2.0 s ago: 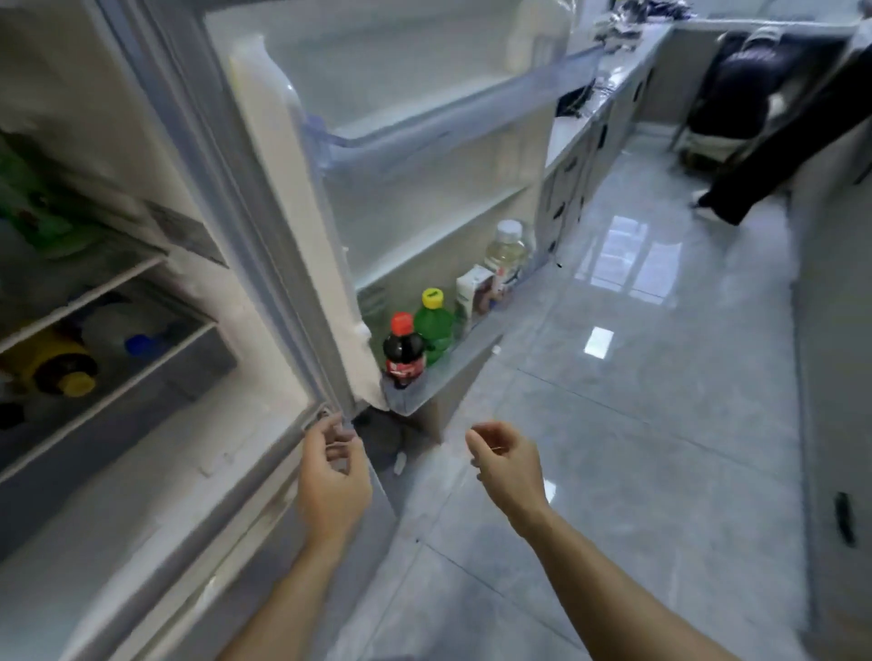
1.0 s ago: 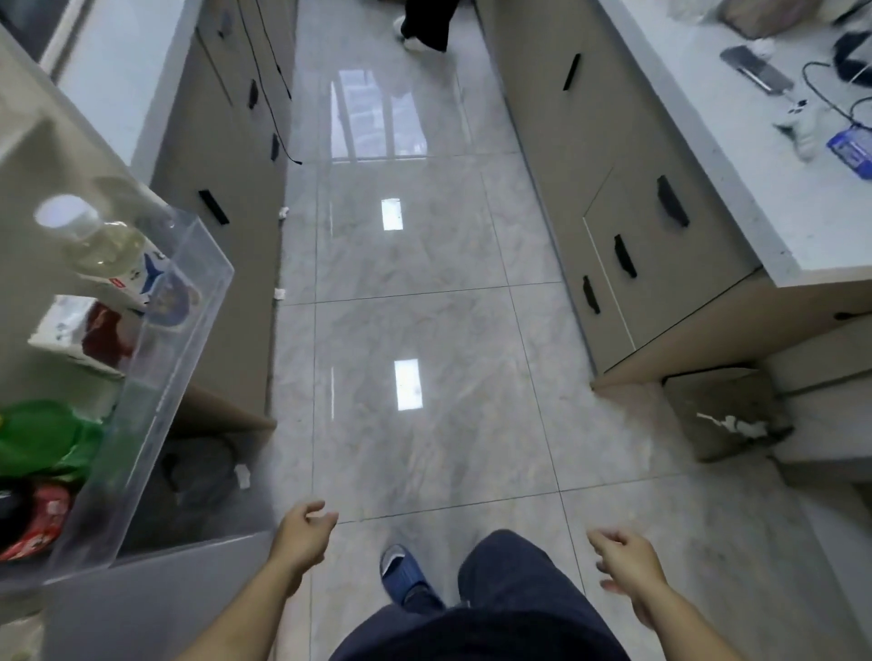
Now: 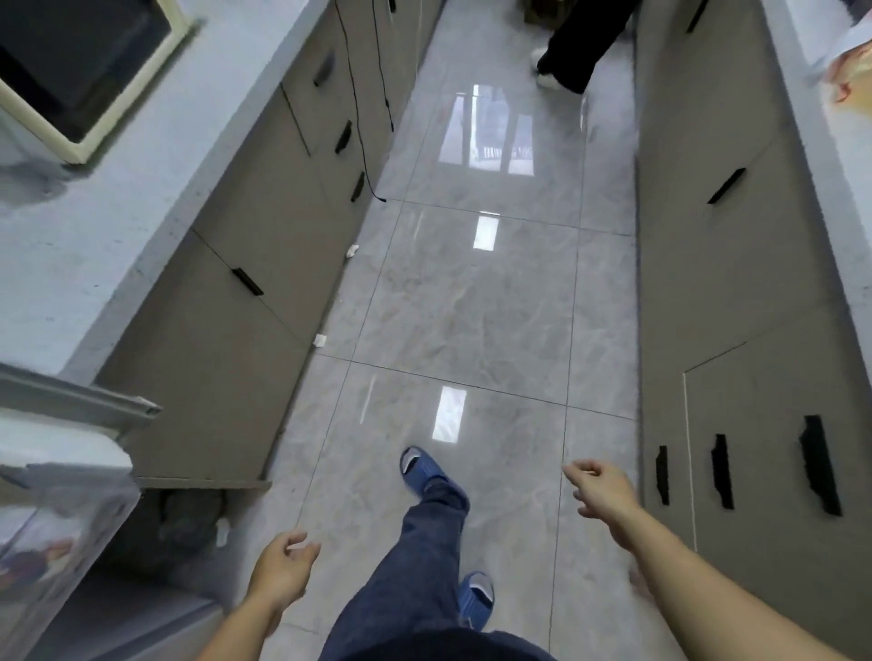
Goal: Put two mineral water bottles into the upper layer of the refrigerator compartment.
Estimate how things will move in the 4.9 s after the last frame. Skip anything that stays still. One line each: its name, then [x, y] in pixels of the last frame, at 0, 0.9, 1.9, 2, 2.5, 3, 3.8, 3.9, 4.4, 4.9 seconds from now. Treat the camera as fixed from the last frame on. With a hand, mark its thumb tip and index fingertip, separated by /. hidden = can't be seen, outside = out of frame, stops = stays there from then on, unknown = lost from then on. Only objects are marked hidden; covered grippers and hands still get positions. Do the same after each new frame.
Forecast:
clear water bottle with white cap and pale lemon label: hidden outside outside outside outside outside outside outside outside [204, 339]
clear water bottle with white cap and pale lemon label: hidden outside outside outside outside outside outside outside [21, 236] [163, 268]
left hand: [311, 548]/[306, 542] [266, 347]/[263, 348] outside outside outside outside outside outside outside [159, 258]/[180, 283]
right hand: [565, 469]/[569, 474] [434, 260]/[442, 263] outside outside outside outside outside outside outside [120, 202]/[129, 237]

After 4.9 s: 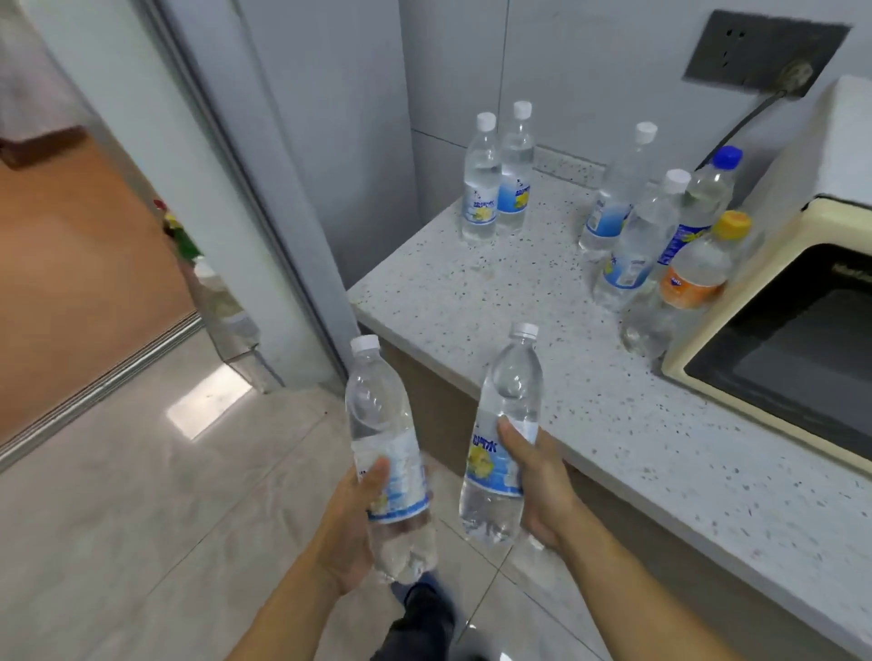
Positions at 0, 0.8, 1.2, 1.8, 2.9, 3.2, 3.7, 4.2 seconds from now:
clear water bottle with white cap and pale lemon label: [388, 461] outside outside outside [97, 41] outside outside outside
clear water bottle with white cap and pale lemon label: [501, 433] [114, 500] [35, 460] [55, 280] [158, 59] outside outside outside
left hand: [396, 458]/[411, 462] outside outside outside [81, 35]/[95, 40] outside outside outside
right hand: [495, 428]/[485, 421] [25, 517]/[43, 510] outside outside/[13, 272] [126, 48]/[147, 48] outside outside outside

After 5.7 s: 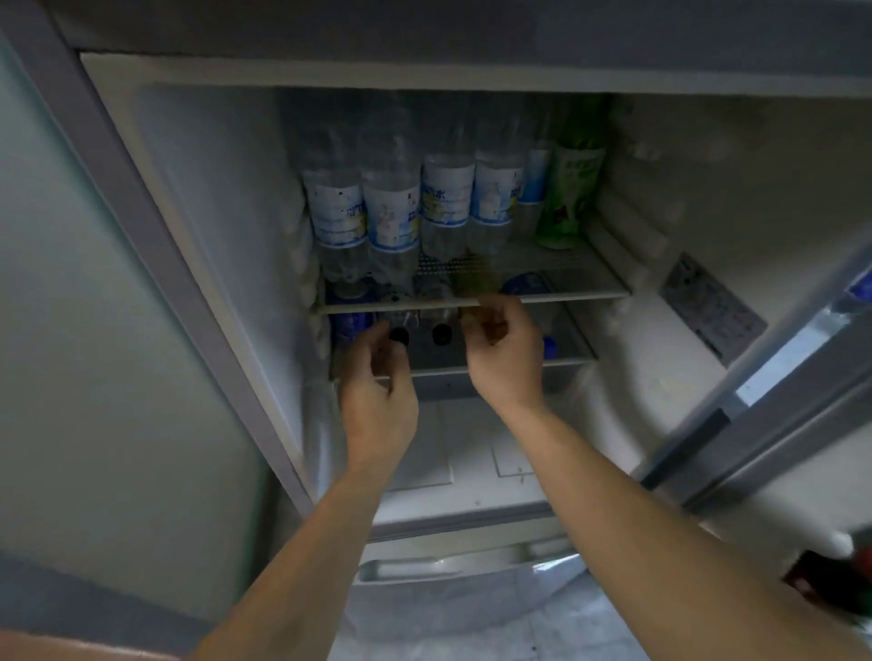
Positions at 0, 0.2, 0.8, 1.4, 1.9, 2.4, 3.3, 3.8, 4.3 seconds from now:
left hand: [397, 349]/[388, 325] [437, 375]/[430, 350] outside outside outside outside outside outside outside
right hand: [467, 319]/[472, 306] [516, 376]/[526, 361] outside outside outside outside outside outside outside

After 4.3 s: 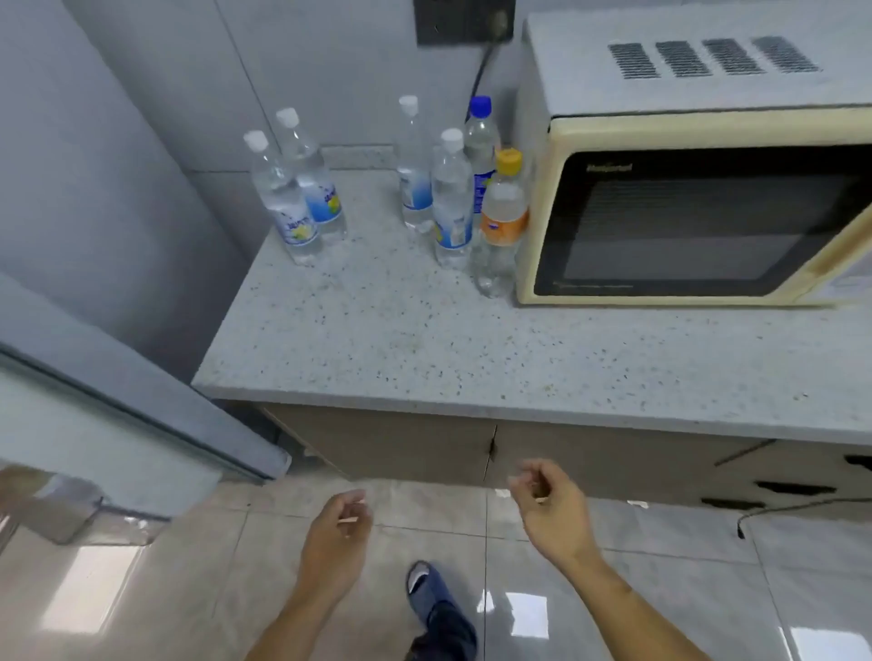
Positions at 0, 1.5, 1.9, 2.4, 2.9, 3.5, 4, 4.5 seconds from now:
clear water bottle with white cap and pale lemon label: [283, 202] [285, 220] [296, 249] [340, 283] [340, 289] [303, 454] outside outside
clear water bottle with white cap and blue lemon label: [312, 179] [319, 190] [353, 221] [409, 266] [402, 263] [420, 372] [321, 555] outside
left hand: [366, 506]/[367, 496] [293, 187]/[263, 179] [304, 217]/[267, 207] [346, 268]/[313, 247] [365, 301]/[330, 280] [318, 444]/[310, 438] outside outside
right hand: [513, 486]/[515, 475] [307, 189]/[317, 159] [340, 217]/[349, 184] [392, 273]/[403, 234] [375, 286]/[397, 249] [407, 366]/[400, 358] [286, 545]/[286, 570] outside

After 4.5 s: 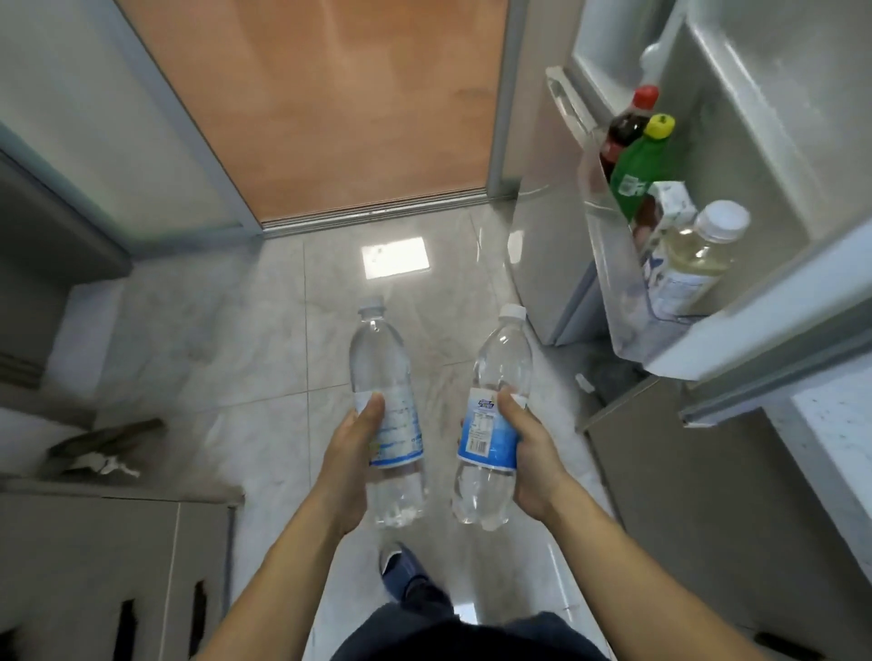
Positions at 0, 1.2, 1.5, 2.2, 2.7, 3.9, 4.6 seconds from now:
clear water bottle with white cap and pale lemon label: [386, 416] [381, 67] [414, 13] outside outside outside outside
clear water bottle with white cap and blue lemon label: [492, 418] [438, 87] [460, 38] outside outside outside outside
left hand: [384, 393]/[400, 403] [389, 80]/[396, 104] [425, 36]/[431, 48] outside outside outside outside
right hand: [494, 396]/[474, 403] [442, 91]/[441, 118] [465, 42]/[475, 79] outside outside outside outside

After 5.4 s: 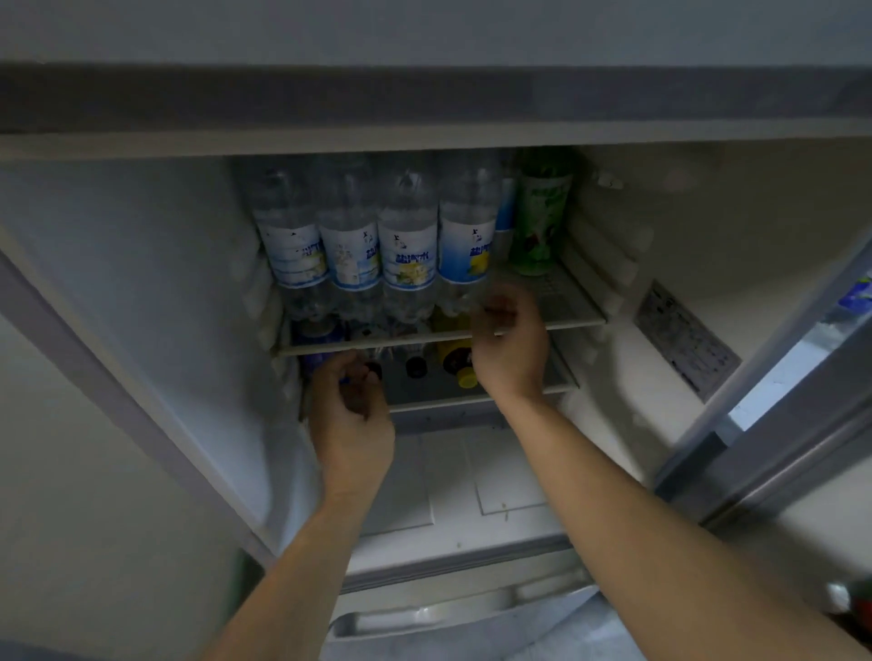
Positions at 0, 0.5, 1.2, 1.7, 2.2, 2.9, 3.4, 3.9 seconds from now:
left hand: [368, 379]/[360, 356] [529, 538]/[528, 514] outside outside outside outside outside outside
right hand: [478, 311]/[488, 293] [633, 550]/[644, 538] outside outside outside outside outside outside

